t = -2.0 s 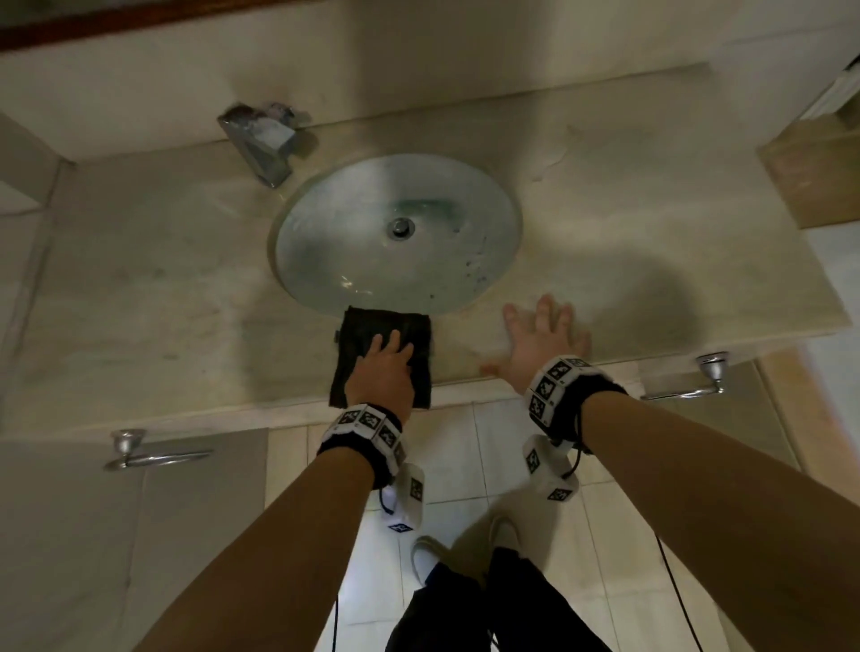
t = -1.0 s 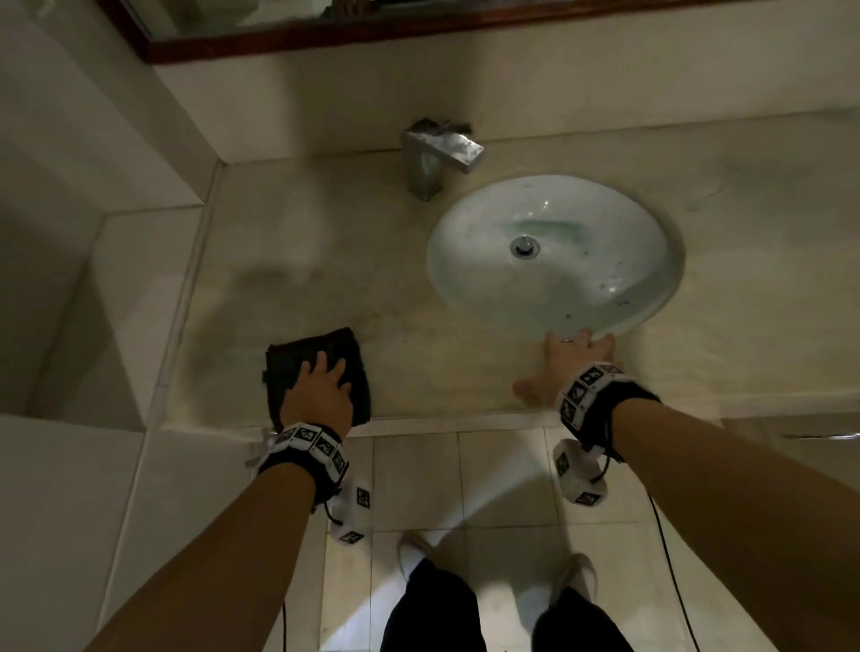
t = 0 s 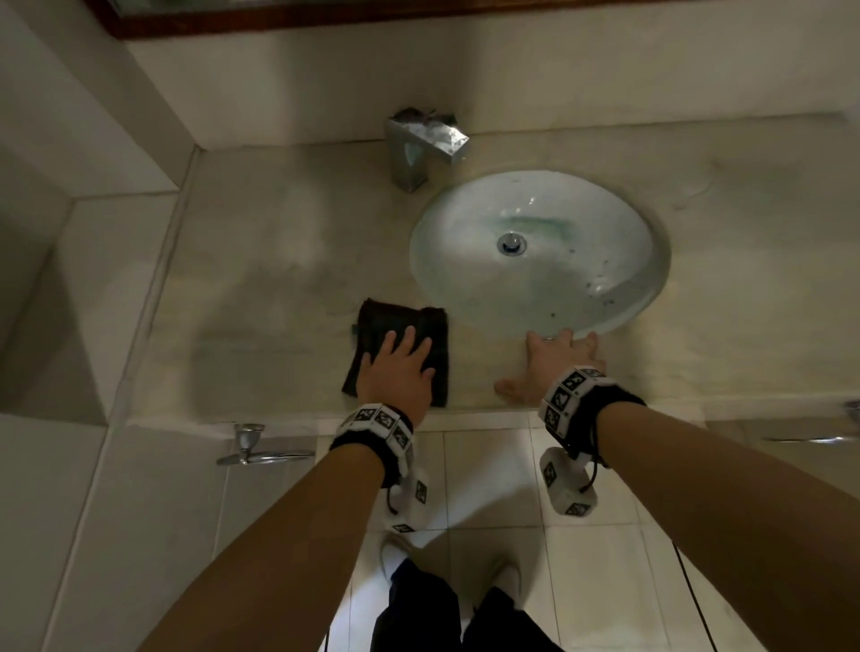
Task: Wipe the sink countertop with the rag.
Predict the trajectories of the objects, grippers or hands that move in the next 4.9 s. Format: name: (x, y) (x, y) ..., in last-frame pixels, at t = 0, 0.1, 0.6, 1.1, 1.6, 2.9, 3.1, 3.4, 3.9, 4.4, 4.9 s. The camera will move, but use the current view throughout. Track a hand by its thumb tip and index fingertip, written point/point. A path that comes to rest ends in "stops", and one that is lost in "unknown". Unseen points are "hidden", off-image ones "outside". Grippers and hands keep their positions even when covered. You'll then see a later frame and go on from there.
dark rag: (399, 347) (354, 349) (349, 360) (361, 274) (354, 347) (336, 340) (317, 360) (307, 368) (230, 326) (248, 305) (234, 381)
left hand: (429, 365)/(426, 334) (385, 363)/(378, 333) (382, 376)/(380, 345) (393, 292)/(394, 265) (384, 365)/(384, 333) (367, 355)/(366, 323) (347, 376)/(345, 343) (333, 390)/(333, 355) (259, 344)/(254, 316) (277, 323)/(274, 296) (265, 397)/(259, 365)
right hand: (490, 385)/(530, 344) (491, 386)/(531, 341) (473, 378)/(476, 315) (439, 376)/(441, 302) (431, 381)/(442, 301) (431, 376)/(444, 308) (436, 371)/(429, 311) (391, 350)/(383, 291) (375, 339)/(386, 285) stops

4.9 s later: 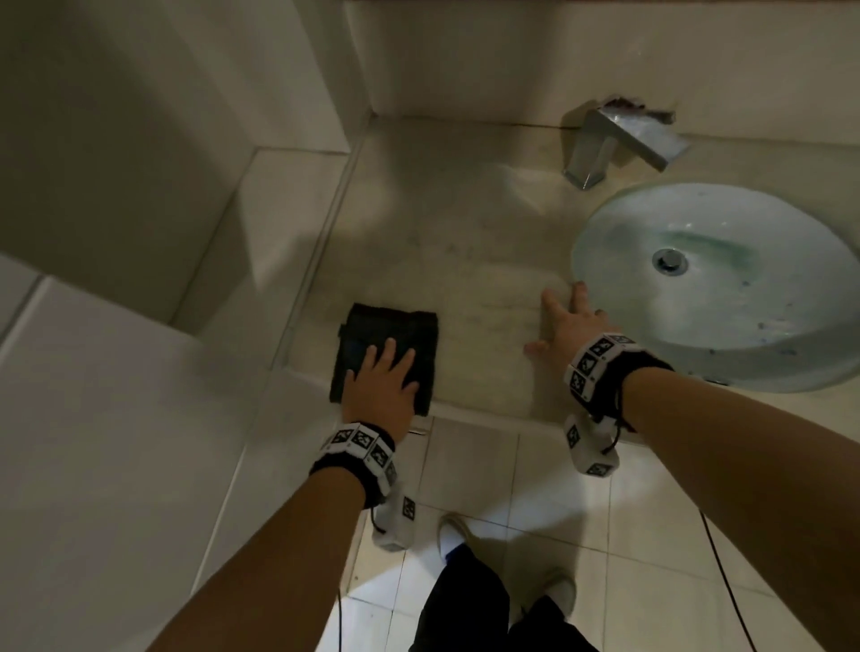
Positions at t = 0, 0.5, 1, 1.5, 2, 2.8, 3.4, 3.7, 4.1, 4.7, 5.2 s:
dark rag: (386, 355) (340, 314) (367, 242) (383, 323) (391, 304) (431, 287) (384, 337) (371, 327) (375, 270) (402, 182) (392, 250)
left hand: (413, 377)/(409, 344) (366, 338)/(363, 306) (393, 263)/(390, 236) (411, 346)/(410, 314) (416, 327)/(415, 296) (453, 314)/(458, 285) (406, 363)/(407, 328) (401, 353)/(388, 314) (404, 297)/(398, 256) (431, 205)/(422, 172) (425, 278)/(413, 239)
right hand: (526, 346)/(545, 293) (525, 342)/(546, 286) (527, 342)/(549, 286) (525, 343)/(547, 284) (526, 341)/(547, 285) (528, 342)/(547, 285) (528, 344)/(547, 285) (523, 329)/(546, 295) (512, 273)/(549, 220) stops

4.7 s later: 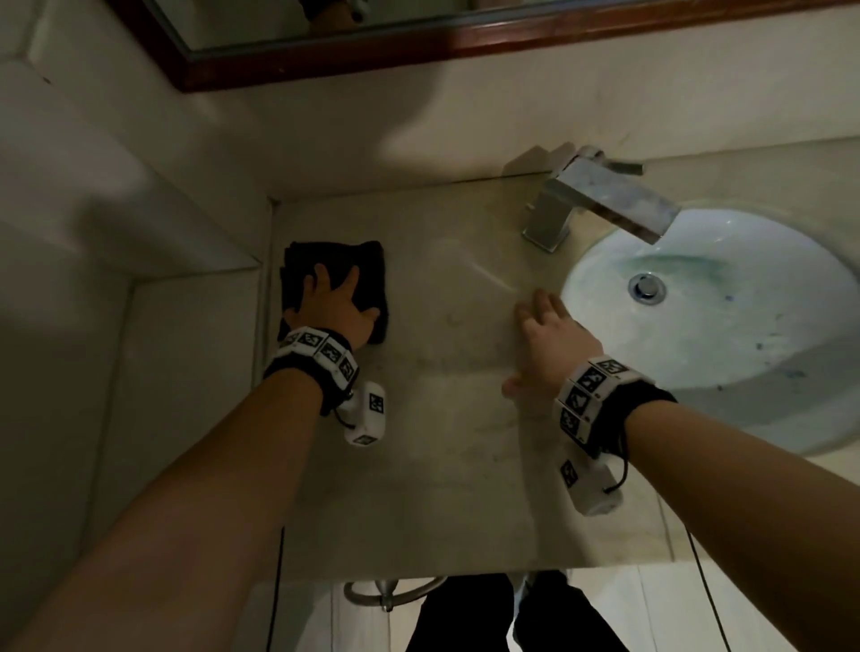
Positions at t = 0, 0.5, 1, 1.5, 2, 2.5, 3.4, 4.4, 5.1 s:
dark rag: (335, 288) (349, 389) (336, 386) (335, 262) (368, 292) (393, 396) (408, 274) (338, 363) (371, 240)
left hand: (379, 309)/(355, 267) (399, 413)/(370, 363) (374, 404)/(350, 359) (372, 287)/(351, 248) (402, 315)/(385, 276) (427, 421)/(415, 374) (442, 297)/(428, 260) (373, 381)/(351, 340) (404, 263)/(391, 227)

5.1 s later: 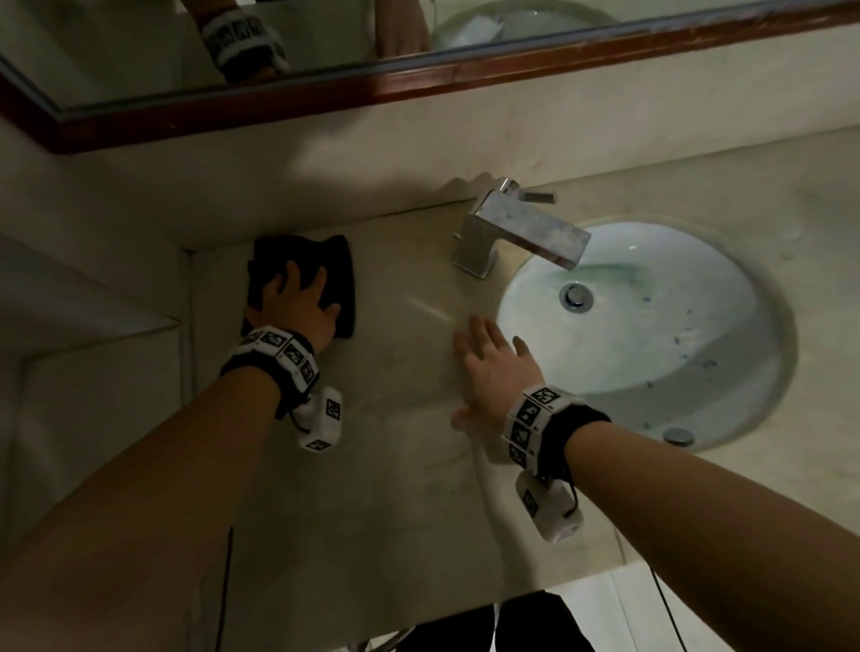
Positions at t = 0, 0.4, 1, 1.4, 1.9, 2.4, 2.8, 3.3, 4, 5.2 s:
dark rag: (301, 284) (371, 350) (482, 384) (480, 378) (444, 398) (388, 361) (336, 276) (373, 292) (476, 347) (364, 306)
left hand: (339, 304)/(321, 267) (408, 375)/(394, 331) (507, 411)/(498, 354) (353, 429)/(331, 384) (320, 414)/(283, 365) (321, 420)/(276, 352) (321, 421)/(276, 349) (323, 425)/(276, 351) (317, 423)/(269, 348) (320, 426)/(277, 350)
right hand: (455, 415)/(458, 326) (459, 414)/(465, 337) (530, 402)/(509, 374) (468, 416)/(460, 364) (429, 444)/(403, 400) (368, 411)/(339, 367) (310, 321)/(292, 280) (349, 334)/(338, 289) (455, 388)/(443, 337) (345, 353)/(323, 313)

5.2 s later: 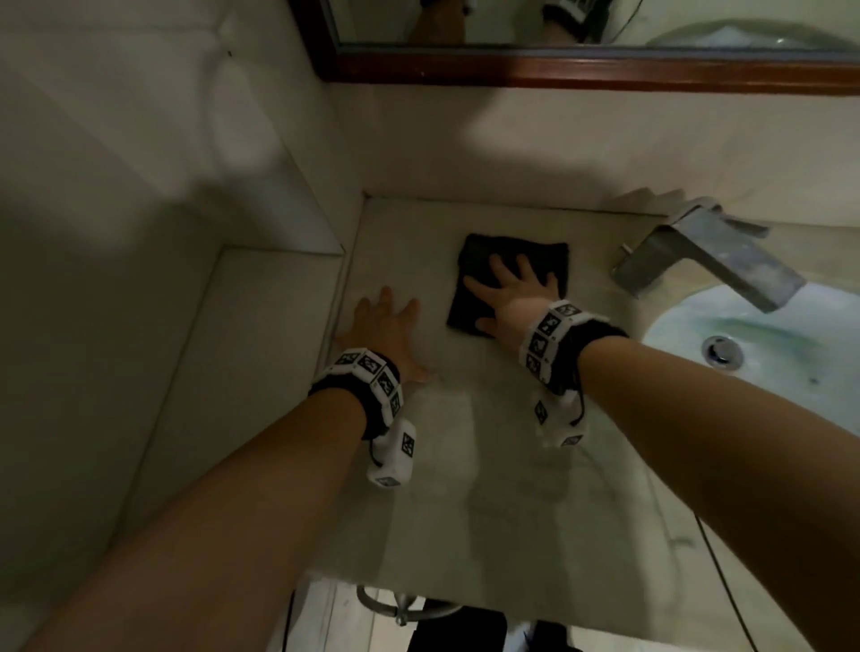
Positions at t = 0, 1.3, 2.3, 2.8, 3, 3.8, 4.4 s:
dark rag: (508, 284) (538, 538) (562, 454) (482, 360) (495, 355) (554, 310) (516, 398)
left hand: (432, 381)/(413, 300) (403, 533)/(380, 447) (413, 449)/(388, 395) (413, 457)/(387, 378) (415, 460)/(388, 378) stops
right hand: (475, 322)/(465, 279) (511, 598)/(484, 527) (526, 501)/(508, 439) (454, 412)/(435, 362) (468, 405)/(450, 354) (514, 348)/(508, 302) (509, 451)/(478, 399)

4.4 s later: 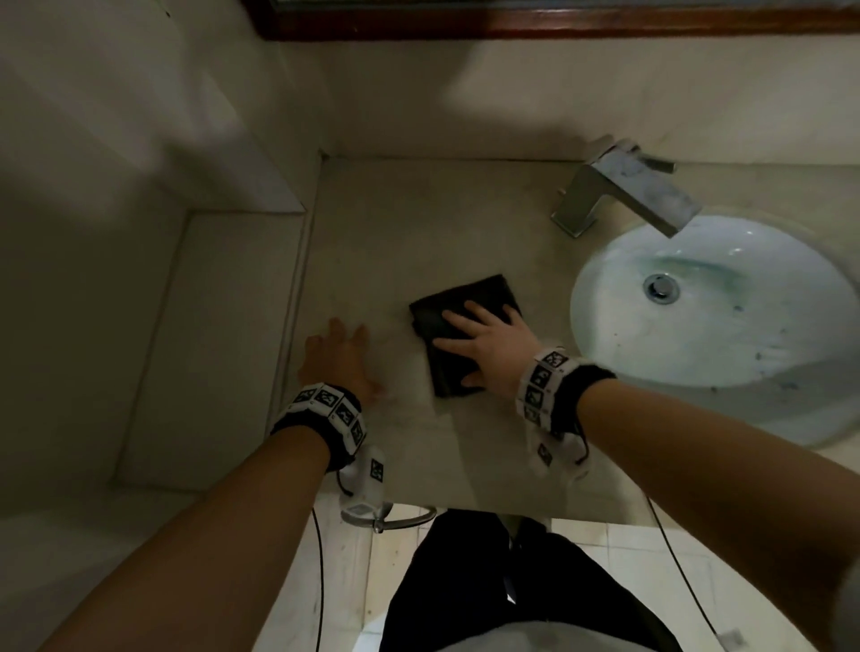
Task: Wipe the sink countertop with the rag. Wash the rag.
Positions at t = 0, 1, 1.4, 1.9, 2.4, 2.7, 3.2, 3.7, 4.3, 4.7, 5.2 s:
dark rag: (468, 333) (612, 306) (655, 275) (753, 282) (671, 307) (651, 319) (645, 316) (652, 304) (651, 301) (671, 294) (686, 285)
left hand: (388, 394)/(361, 326) (427, 358)/(411, 315) (652, 256)/(640, 175) (721, 269)/(695, 299) (677, 302)/(664, 316) (667, 302)/(640, 305) (660, 299)/(642, 301) (667, 290)/(652, 298) (667, 291)/(651, 304) (666, 289)/(658, 299) (656, 268)/(643, 288)
right hand: (463, 379)/(435, 336) (611, 295)/(598, 274) (668, 261)/(650, 252) (773, 268)/(726, 250) (727, 177)/(707, 164) (670, 162)/(648, 150) (672, 153)/(641, 153) (671, 149)/(643, 152) (671, 191)/(649, 183) (684, 274)/(676, 259) (683, 239)/(672, 242)

